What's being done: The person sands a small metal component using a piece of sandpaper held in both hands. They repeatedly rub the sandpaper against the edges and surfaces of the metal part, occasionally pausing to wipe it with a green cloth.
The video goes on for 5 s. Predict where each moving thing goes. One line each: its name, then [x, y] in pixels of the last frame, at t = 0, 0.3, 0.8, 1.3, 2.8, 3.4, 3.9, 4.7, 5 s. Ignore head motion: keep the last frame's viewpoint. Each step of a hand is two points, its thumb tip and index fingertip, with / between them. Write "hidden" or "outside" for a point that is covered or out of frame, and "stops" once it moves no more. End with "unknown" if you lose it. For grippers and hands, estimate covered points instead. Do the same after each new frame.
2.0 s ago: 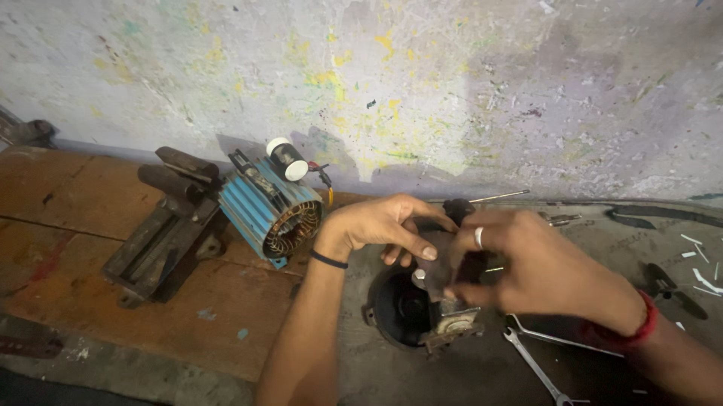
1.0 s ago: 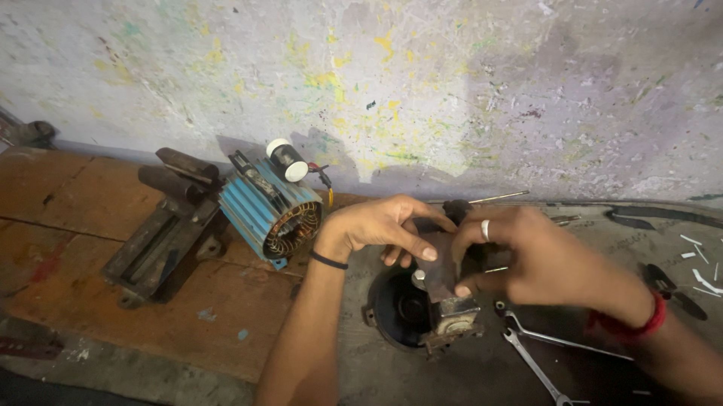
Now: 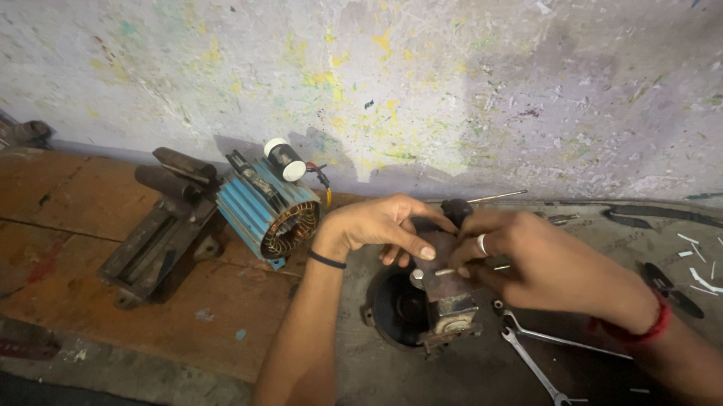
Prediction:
dark brown sandpaper piece: [441, 264] [440, 266] [441, 270] [448, 268] [445, 256] [455, 262] stops
small metal shaft key: [445, 272] [451, 283] [451, 285] [459, 284] hidden [471, 272] [466, 273] [463, 279] [471, 277]
left hand: [429, 255]/[452, 231] [430, 255]/[454, 231] [432, 257]/[454, 234] [437, 219]/[440, 209] [445, 254]/[461, 220] [448, 260]/[465, 223] stops
right hand: [475, 276]/[448, 266] [475, 288]/[454, 281] [479, 281]/[457, 280] [482, 281]/[472, 276] [459, 292]/[465, 272] [462, 293]/[480, 259] [459, 297]/[482, 258] [460, 308]/[477, 267] [461, 296]/[484, 268]

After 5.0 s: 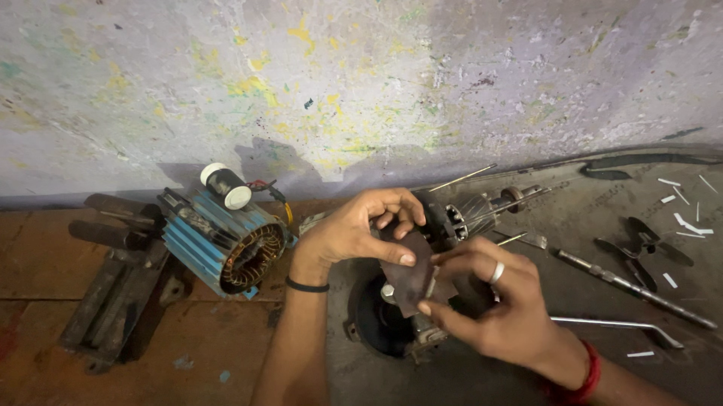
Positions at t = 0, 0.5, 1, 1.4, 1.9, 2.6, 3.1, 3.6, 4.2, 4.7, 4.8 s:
small metal shaft key: [432, 283] [426, 289] [431, 280] [429, 284] [419, 290] [421, 286] [415, 291] hidden hidden hidden hidden
right hand: [426, 305]/[443, 273] [421, 315]/[432, 279] [426, 300]/[443, 271] [424, 308]/[438, 275] [417, 311]/[423, 289] [418, 309]/[427, 279] [418, 320]/[417, 285] [417, 331]/[414, 291] [421, 320]/[420, 283] [417, 333]/[412, 294] [419, 336]/[416, 296]

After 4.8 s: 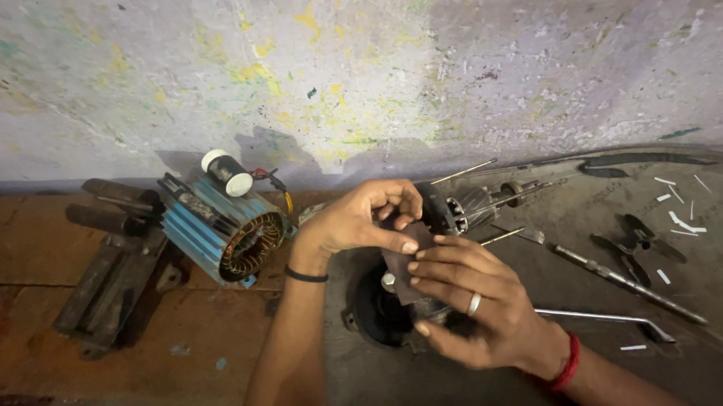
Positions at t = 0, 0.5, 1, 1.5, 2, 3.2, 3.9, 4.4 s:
small metal shaft key: hidden hidden hidden hidden hidden [414, 263] [434, 258] hidden
right hand: [419, 325]/[417, 285] [413, 346]/[406, 307] [420, 341]/[411, 305] [424, 327]/[414, 302] [428, 325]/[413, 291] [452, 269]/[429, 254] [465, 271]/[432, 251] [436, 281]/[418, 276]

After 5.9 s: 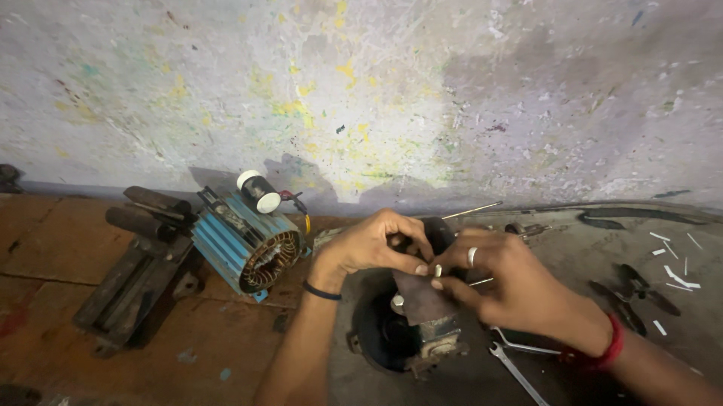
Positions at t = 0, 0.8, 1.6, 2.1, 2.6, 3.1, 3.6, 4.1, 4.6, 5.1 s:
small metal shaft key: [437, 271] [434, 278] [432, 284] [430, 280] [431, 287] [431, 276] [429, 283] stops
right hand: [441, 286]/[438, 273] [439, 291]/[427, 276] [437, 299]/[433, 281] [437, 292]/[430, 276] [436, 301]/[430, 288] [438, 289]/[433, 275] [436, 293]/[432, 281] [433, 292]/[427, 279] [434, 287]/[432, 277] [431, 294]/[427, 282]

